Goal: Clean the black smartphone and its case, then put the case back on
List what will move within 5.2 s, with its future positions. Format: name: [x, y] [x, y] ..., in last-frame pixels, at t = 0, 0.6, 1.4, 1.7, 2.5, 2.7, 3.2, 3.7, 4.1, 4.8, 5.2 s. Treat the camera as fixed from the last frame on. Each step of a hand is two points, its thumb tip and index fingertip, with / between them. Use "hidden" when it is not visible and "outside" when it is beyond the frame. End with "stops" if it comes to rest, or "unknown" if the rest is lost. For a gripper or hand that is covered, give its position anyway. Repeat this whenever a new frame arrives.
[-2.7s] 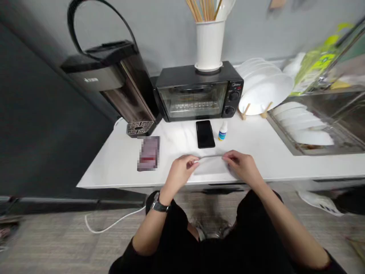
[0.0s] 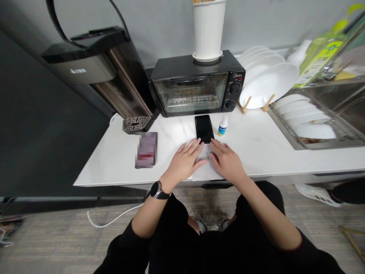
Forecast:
small white and blue spray bottle: [223, 126] [223, 126] [218, 186] [268, 175] [238, 159] [231, 155] [225, 152] hidden hidden hidden hidden
left hand: [206, 163]/[205, 144] [203, 173]/[207, 153] [214, 182]/[200, 184] [160, 170]/[157, 181] [187, 152]/[185, 163] [187, 153]/[184, 163] [187, 152]/[186, 163] [188, 152]/[186, 163] [188, 152]/[186, 163] [189, 154]/[186, 165] [230, 193]/[208, 191]
right hand: [212, 155]/[208, 144] [225, 146]/[225, 135] [209, 194]/[208, 184] [261, 176]/[255, 175] [229, 164]/[225, 149] [221, 155]/[210, 144] [219, 152]/[211, 144] [220, 152]/[212, 146] [222, 150]/[215, 146] [223, 156]/[213, 149] [223, 197]/[207, 189]

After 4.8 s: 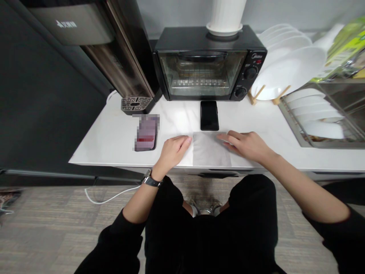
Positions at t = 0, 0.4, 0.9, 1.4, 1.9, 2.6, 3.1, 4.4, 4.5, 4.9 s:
small white and blue spray bottle: hidden hidden [248, 114] [245, 104] stops
black smartphone: [209, 115] [209, 115] [211, 115] [204, 113] [209, 115] [213, 114] [210, 102] [209, 96] [195, 79] [182, 76]
translucent black-rimmed phone case: hidden hidden hidden hidden hidden hidden hidden [216, 112] [206, 107] [215, 127]
left hand: [192, 141]/[188, 152] [233, 182]/[210, 179] [211, 118]/[198, 117] [205, 124]/[194, 112] [202, 127]/[203, 109] [205, 126]/[204, 110] [204, 118]/[200, 96] [208, 113]/[203, 85] [199, 106]/[191, 76] [175, 81]/[190, 77]
right hand: [227, 146]/[218, 138] [224, 186]/[209, 177] [240, 118]/[259, 91] [251, 115]/[251, 108] [219, 99]/[209, 103] [225, 96]/[216, 104] [226, 92]/[215, 97] [222, 97]/[221, 97] [222, 97]/[221, 98] [218, 102]/[216, 103]

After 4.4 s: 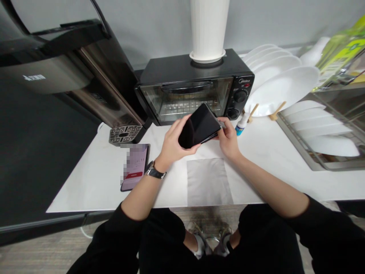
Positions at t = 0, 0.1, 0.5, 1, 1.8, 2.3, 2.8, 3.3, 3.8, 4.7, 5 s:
light grey cleaning cloth: [208, 182] [208, 182] [208, 182] [208, 182] [208, 182] [208, 182] [208, 182] [208, 182] [208, 182] [228, 159] [224, 158]
black smartphone: [199, 127] [179, 116] [164, 115] [195, 129] [196, 141] [198, 145] stops
translucent black-rimmed phone case: [210, 139] [198, 134] [210, 157] [221, 162] [215, 156] [214, 157] [214, 156] [214, 156] [202, 152] [205, 175] [203, 177]
left hand: [200, 144]/[191, 115] [188, 142]/[177, 110] [157, 121]/[176, 109] [194, 143]/[194, 120] [201, 146]/[204, 130] [187, 139]/[195, 117] [192, 138]/[193, 116] [193, 141]/[194, 122] [196, 159]/[193, 146] [205, 183]/[197, 157] [202, 193]/[193, 160]
right hand: [214, 123]/[214, 122] [214, 124]/[214, 122] [210, 131]/[209, 129] [214, 133]/[210, 132] [214, 131]/[210, 130] [214, 132]/[209, 130] [212, 131]/[208, 130] [212, 131]/[208, 131] [215, 130]/[214, 126] [224, 168]/[225, 168] [217, 179]/[219, 165]

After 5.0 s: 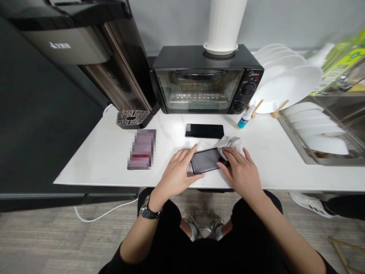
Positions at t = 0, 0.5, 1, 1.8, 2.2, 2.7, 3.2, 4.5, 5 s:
light grey cleaning cloth: [228, 145] [204, 156] [209, 151] [199, 154] [219, 146] [202, 155] [201, 148] [216, 142] [211, 150]
translucent black-rimmed phone case: [206, 161] [222, 155] [225, 155] [216, 154] [205, 158] [220, 148] [218, 150] [204, 158] [199, 158]
left hand: [204, 176]/[198, 145] [202, 173]/[197, 142] [200, 170]/[200, 143] [196, 170]/[194, 140] [204, 173]/[196, 139] [202, 170]/[194, 140] [198, 170]/[196, 140] [202, 170]/[196, 141] [203, 170]/[195, 141]
right hand: [219, 164]/[222, 152] [206, 182]/[203, 168] [191, 175]/[197, 158] [184, 180]/[190, 163] [217, 165]/[221, 151] [204, 179]/[203, 164] [186, 173]/[193, 158] [206, 166]/[217, 149] [216, 170]/[215, 156]

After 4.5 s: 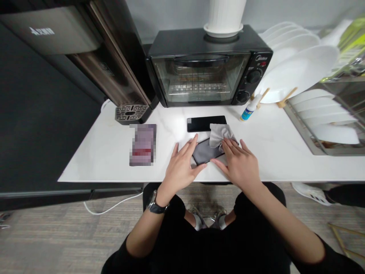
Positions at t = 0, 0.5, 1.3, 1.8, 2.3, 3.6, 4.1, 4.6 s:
light grey cleaning cloth: [220, 135] [215, 144] [223, 137] [201, 148] [213, 140] [226, 138] [230, 139] [208, 151]
translucent black-rimmed phone case: [206, 151] [202, 152] [209, 150] [217, 143] [228, 145] [210, 152] [212, 150] [226, 147]
left hand: [205, 164]/[199, 135] [206, 164]/[197, 134] [206, 164]/[201, 136] [198, 163]/[199, 135] [200, 166]/[203, 138] [205, 165]/[202, 136] [206, 166]/[202, 136] [202, 166]/[202, 138]
right hand: [210, 160]/[220, 142] [219, 164]/[218, 149] [220, 160]/[222, 143] [193, 178]/[195, 160] [196, 165]/[205, 149] [213, 153]/[216, 145] [229, 159]/[229, 149] [205, 173]/[202, 164]

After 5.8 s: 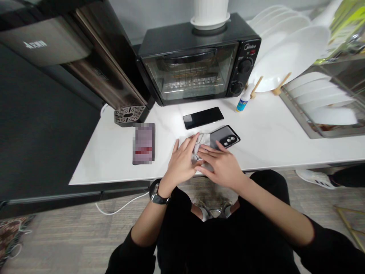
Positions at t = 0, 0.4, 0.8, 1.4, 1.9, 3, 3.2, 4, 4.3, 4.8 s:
light grey cleaning cloth: [202, 144] [202, 149] [223, 142] [197, 143] [198, 144] [202, 138] [201, 143] [202, 142] [222, 142] [208, 137]
translucent black-rimmed phone case: [221, 138] [222, 140] [207, 147] [219, 142] [218, 141] [222, 152] [214, 147] [213, 146] [206, 140] [203, 143]
left hand: [201, 158]/[200, 134] [198, 159]/[200, 134] [204, 158]/[201, 133] [203, 159]/[198, 133] [205, 158]/[196, 131] [200, 149]/[211, 121] [201, 149]/[212, 121] [201, 149]/[210, 121] [201, 148]/[208, 121] [201, 146]/[207, 121]
right hand: [196, 166]/[196, 152] [196, 173]/[195, 156] [213, 163]/[215, 146] [193, 173]/[189, 155] [192, 174]/[190, 155] [217, 166]/[202, 151] [210, 160]/[196, 140] [211, 162]/[195, 139] [238, 166]/[220, 144] [215, 155]/[202, 135]

